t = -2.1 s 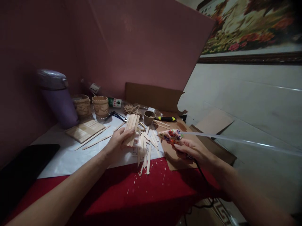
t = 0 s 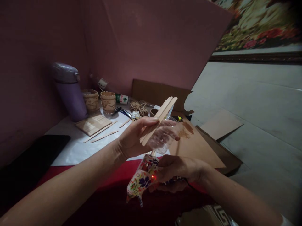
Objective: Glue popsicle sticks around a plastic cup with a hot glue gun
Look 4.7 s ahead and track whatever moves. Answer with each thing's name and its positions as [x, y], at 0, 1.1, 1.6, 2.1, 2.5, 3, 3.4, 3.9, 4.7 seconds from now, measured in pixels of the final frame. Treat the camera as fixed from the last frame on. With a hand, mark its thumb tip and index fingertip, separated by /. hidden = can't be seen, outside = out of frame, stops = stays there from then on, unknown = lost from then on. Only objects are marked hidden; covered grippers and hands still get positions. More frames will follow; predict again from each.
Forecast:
clear plastic cup with popsicle sticks glued on: [161, 129] [163, 148] [157, 134] [127, 115] [130, 118] [127, 125] hidden hidden [131, 123]
floral-patterned hot glue gun: [145, 177] [145, 185] [143, 174] [151, 147] [159, 132] [160, 129] [158, 129] [158, 128] [159, 128]
left hand: [158, 119]/[175, 124] [159, 145]/[187, 135] [151, 130]/[179, 121] [122, 108]/[138, 107] [133, 115]/[135, 117] [130, 126]/[121, 122] [152, 131]/[151, 138] [138, 127]/[131, 122] [131, 120]/[127, 113]
right hand: [154, 181]/[154, 190] [156, 185]/[160, 189] [152, 181]/[155, 181] [152, 152]/[161, 163] [157, 136]/[162, 145] [156, 134]/[161, 141] [153, 139]/[155, 137] [154, 137]/[154, 137] [154, 136]/[154, 135]

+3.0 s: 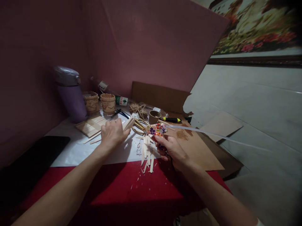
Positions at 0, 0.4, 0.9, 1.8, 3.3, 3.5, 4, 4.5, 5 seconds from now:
clear plastic cup with popsicle sticks glued on: [126, 126] hidden hidden [130, 125] [125, 117] [128, 118] [135, 123] [139, 127] [139, 127]
floral-patterned hot glue gun: [158, 131] [155, 131] [157, 130] [158, 129] hidden [161, 135] [177, 141] [177, 135] [177, 135]
left hand: [129, 128]/[121, 123] [150, 133]/[150, 140] [137, 129]/[130, 124] [130, 122]/[126, 114] [122, 115]/[126, 114] [126, 115]/[127, 114] [134, 121]/[138, 120] [142, 128]/[140, 120] [142, 128]/[138, 119]
right hand: [154, 136]/[159, 143] [152, 140]/[153, 139] [152, 139]/[152, 138] [152, 138]/[152, 136] unknown

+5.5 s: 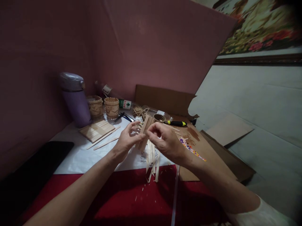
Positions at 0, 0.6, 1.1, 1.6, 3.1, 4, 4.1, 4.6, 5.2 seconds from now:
left hand: [147, 134]/[141, 122] [147, 134]/[143, 125] [147, 134]/[143, 126] [146, 134]/[143, 126] [144, 132]/[147, 128] [146, 135]/[145, 128] [147, 136]/[145, 129] [147, 136]/[146, 130] [148, 135]/[143, 126]
right hand: [149, 132]/[150, 135] [155, 129]/[154, 128] [152, 128]/[152, 126] [158, 127]/[155, 125] [159, 126]/[160, 133] [156, 122]/[161, 131] [162, 119]/[163, 124] [155, 131]/[155, 136] [153, 134]/[153, 137]

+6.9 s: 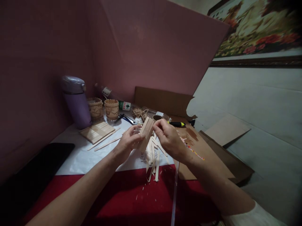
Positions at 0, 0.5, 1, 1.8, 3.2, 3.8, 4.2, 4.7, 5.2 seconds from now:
right hand: [153, 126]/[155, 131] [154, 125]/[158, 135] [158, 134]/[153, 135] [155, 134]/[149, 136] [153, 133]/[148, 136] [154, 132]/[149, 134] [158, 130]/[155, 134] [154, 132]/[154, 135] [152, 134]/[150, 136]

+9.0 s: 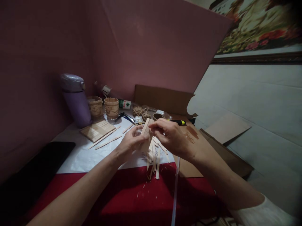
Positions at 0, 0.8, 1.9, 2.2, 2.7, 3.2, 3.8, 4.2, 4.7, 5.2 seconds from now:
right hand: [155, 129]/[149, 131] [152, 132]/[150, 124] stops

